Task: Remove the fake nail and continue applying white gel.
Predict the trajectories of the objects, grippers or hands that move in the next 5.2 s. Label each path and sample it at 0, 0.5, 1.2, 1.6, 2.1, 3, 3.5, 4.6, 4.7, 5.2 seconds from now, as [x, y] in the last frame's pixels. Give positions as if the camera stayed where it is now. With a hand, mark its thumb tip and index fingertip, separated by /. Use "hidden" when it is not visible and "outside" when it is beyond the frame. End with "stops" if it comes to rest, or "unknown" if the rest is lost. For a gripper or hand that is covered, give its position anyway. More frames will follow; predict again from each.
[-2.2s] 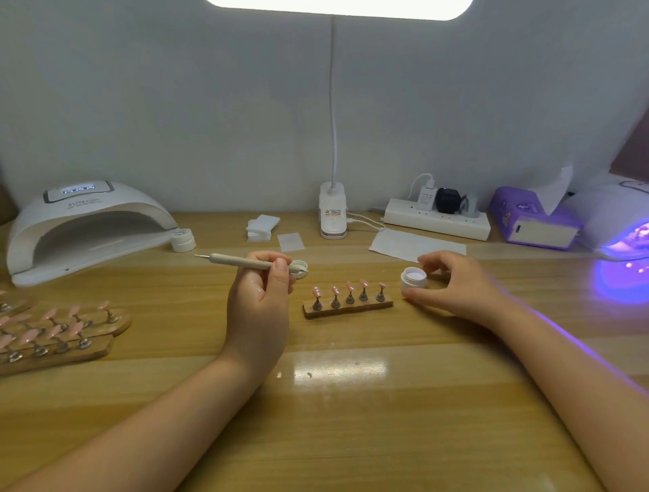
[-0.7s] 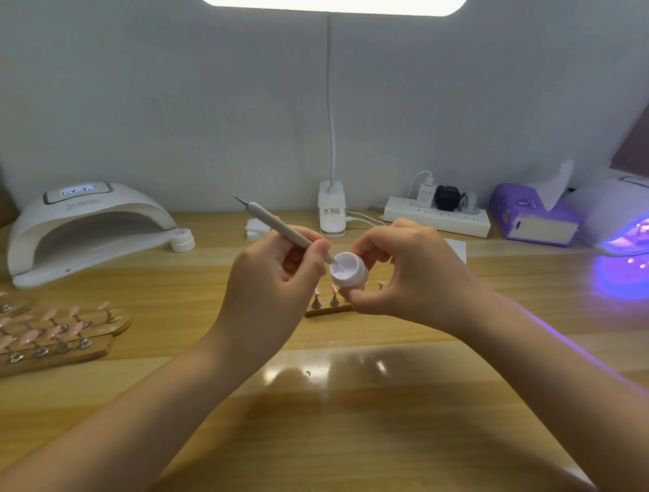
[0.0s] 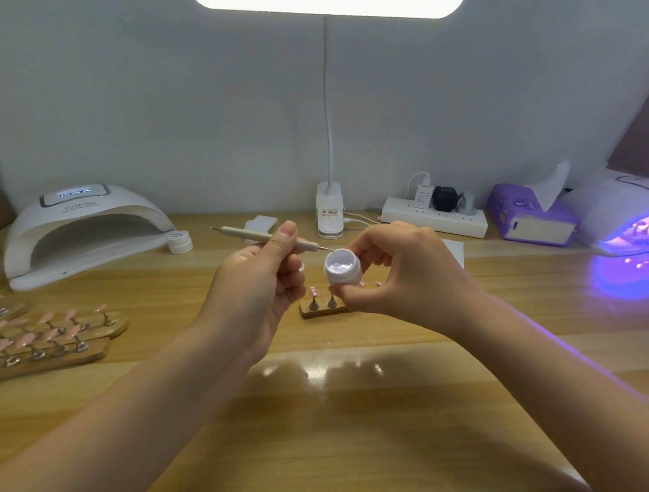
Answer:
grey double-ended dotting tool: [272, 239] [276, 251] [254, 204] [247, 229] [248, 237] [251, 240] [253, 241] [257, 232] stops
small white gel jar: [342, 267] [342, 263] [343, 276] [393, 255] [403, 276] [403, 273] [403, 273] hidden hidden hidden
pink fake nail on metal peg: [346, 292] [346, 292] [346, 292] [346, 292] [346, 292] [348, 289] [347, 288] [332, 248] stops
left hand: [291, 222]/[304, 241] [298, 234]/[309, 247] [292, 204]/[311, 203] [274, 221]/[292, 223] [277, 230]/[293, 231] [280, 233]/[297, 236] [280, 235]/[297, 240] [299, 225]/[309, 229] stops
right hand: [327, 291]/[341, 261] [326, 288]/[342, 258] [327, 295]/[344, 269] [380, 268]/[391, 252] [393, 285]/[411, 260] [343, 290]/[336, 280] [345, 291]/[341, 292] [334, 255]/[327, 251] stops

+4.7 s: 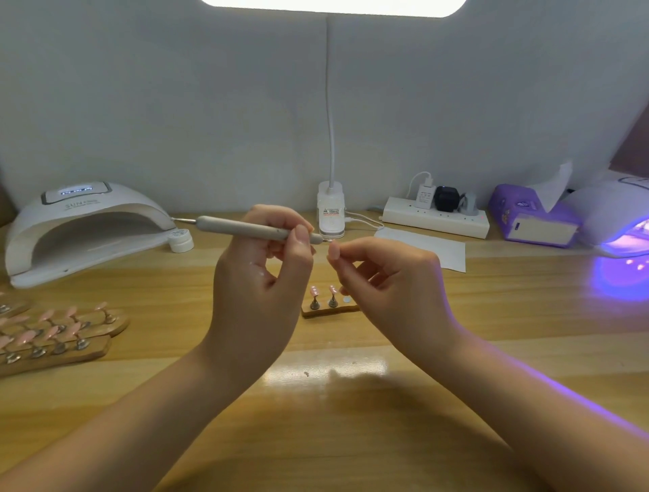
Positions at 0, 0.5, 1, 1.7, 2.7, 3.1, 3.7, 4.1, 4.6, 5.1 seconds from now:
grey double-ended dotting tool: [259, 230] [261, 233] [261, 232] [237, 220] [258, 229] [258, 230] [239, 220] [253, 227] [260, 232] [260, 231]
left hand: [302, 224]/[312, 228] [304, 227]/[313, 231] [305, 229]/[313, 232] [286, 214]/[298, 212] [305, 226]/[314, 231] [305, 227]/[313, 233] [289, 214]/[301, 216] [299, 224]/[311, 227] [306, 229]/[313, 235] [305, 229]/[313, 236]

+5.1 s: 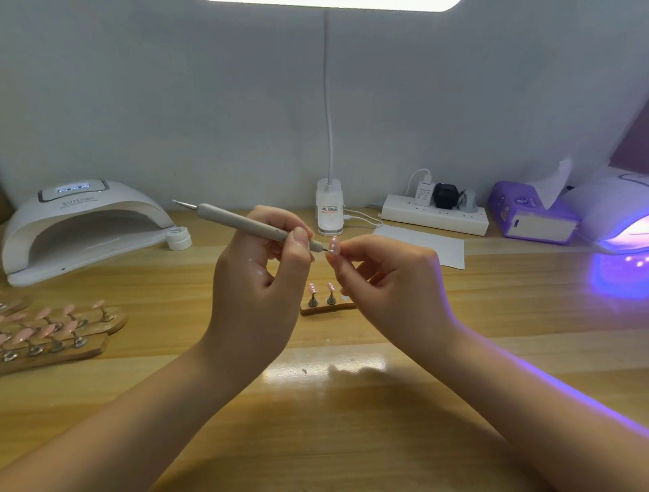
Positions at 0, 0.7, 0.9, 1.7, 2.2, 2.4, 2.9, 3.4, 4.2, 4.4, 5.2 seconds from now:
grey double-ended dotting tool: [257, 228] [245, 220] [245, 221] [261, 268] [262, 270] [263, 270] [264, 271] [259, 265] [271, 268] [267, 266] [266, 251]
pink fake nail on metal peg: [335, 244] [334, 246] [336, 245] [344, 287] stops
left hand: [302, 225]/[310, 233] [291, 216]/[300, 220] [291, 218]/[300, 221] [293, 261]/[303, 256] [295, 263]/[304, 259] [295, 264]/[304, 260] [298, 266]/[307, 263] [294, 259]/[303, 256] [312, 261]/[317, 258] [302, 261]/[311, 257] [282, 235]/[296, 249]
right hand: [334, 253]/[330, 250] [334, 252]/[329, 252] [336, 252]/[332, 253] [345, 286]/[341, 290] [347, 294]/[355, 301] [357, 290]/[374, 303] [357, 282]/[358, 288] [360, 278]/[358, 281] [352, 276]/[352, 282] [358, 281]/[358, 288] [393, 281]/[398, 257]

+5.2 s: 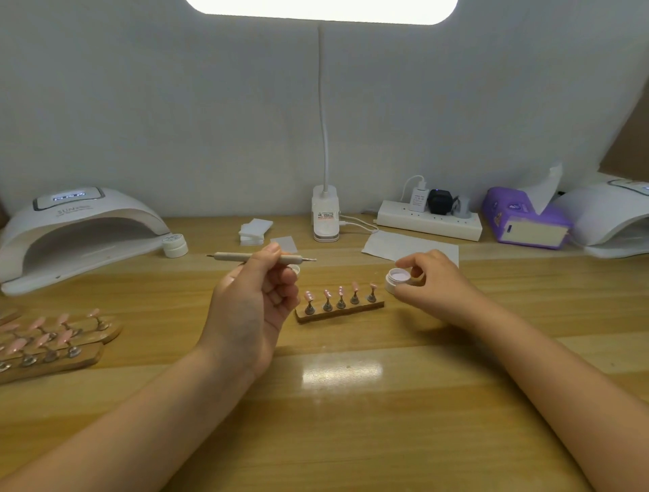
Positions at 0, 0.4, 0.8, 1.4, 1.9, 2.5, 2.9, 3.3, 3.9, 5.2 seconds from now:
grey double-ended dotting tool: [262, 259] [265, 262] [267, 244] [277, 240] [279, 242] [255, 229] [258, 235] [265, 228] [271, 232] [258, 238]
small white gel jar: [398, 279] [399, 280] [378, 259] [341, 268] [340, 270] [339, 267] [335, 265] [339, 263] [338, 265] [332, 268]
left hand: [277, 243]/[292, 257] [285, 250]/[298, 260] [302, 243]/[311, 250] [314, 243]/[318, 247] [315, 248]/[322, 252] [278, 217]/[293, 238] [279, 220]/[296, 245] [301, 224]/[308, 238] [307, 231]/[312, 240] [277, 218]/[290, 246]
right hand: [389, 287]/[393, 263] [384, 292]/[400, 268] [364, 276]/[379, 252] [324, 294]/[338, 257] [319, 295]/[334, 257] [320, 292]/[337, 256] [316, 289]/[337, 257] [320, 286]/[341, 255] [319, 290]/[338, 254] [314, 289]/[335, 260]

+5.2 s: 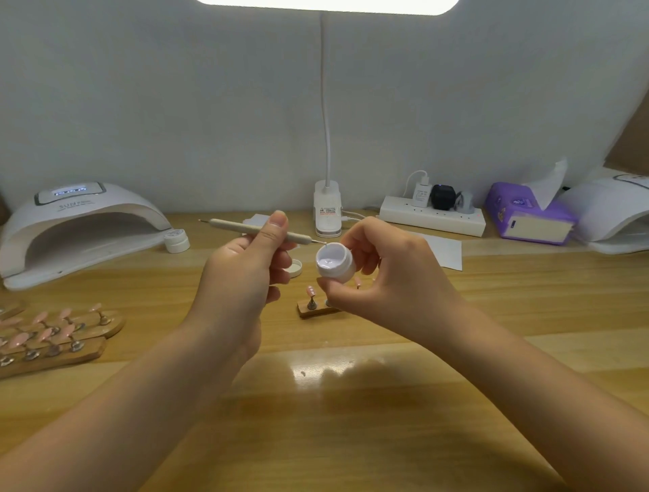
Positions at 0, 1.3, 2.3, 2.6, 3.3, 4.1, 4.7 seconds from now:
grey double-ended dotting tool: [261, 232] [270, 228] [261, 264] [259, 265] [252, 267] [257, 246] [254, 235]
small white gel jar: [335, 262] [382, 244] [401, 272] [401, 272] [401, 272] hidden hidden
pink fake nail on metal peg: [358, 283] [358, 283] [358, 283] [358, 283] [358, 286] [347, 253] [332, 253]
left hand: [279, 212]/[293, 241] [300, 228]/[313, 204] [277, 245]/[298, 256] [272, 245]/[292, 257] [262, 243]/[287, 262] [305, 233]/[306, 228] [305, 224]/[307, 229]
right hand: [316, 283]/[338, 255] [367, 257]/[387, 239] [396, 252]/[410, 231] [372, 277]/[389, 304] [353, 286]/[349, 287] [344, 260]/[339, 257] [332, 257]/[327, 253]

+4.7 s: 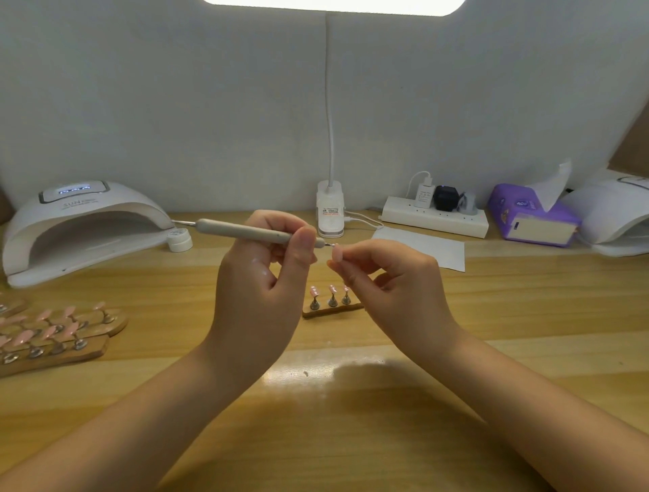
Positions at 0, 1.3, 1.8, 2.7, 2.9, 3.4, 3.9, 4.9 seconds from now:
left hand: [309, 224]/[312, 229] [310, 228]/[315, 236] [308, 226]/[311, 234] [308, 228]/[313, 236] [311, 230]/[316, 236] [312, 232]/[315, 237] [304, 221]/[307, 227] [310, 234]/[315, 242]

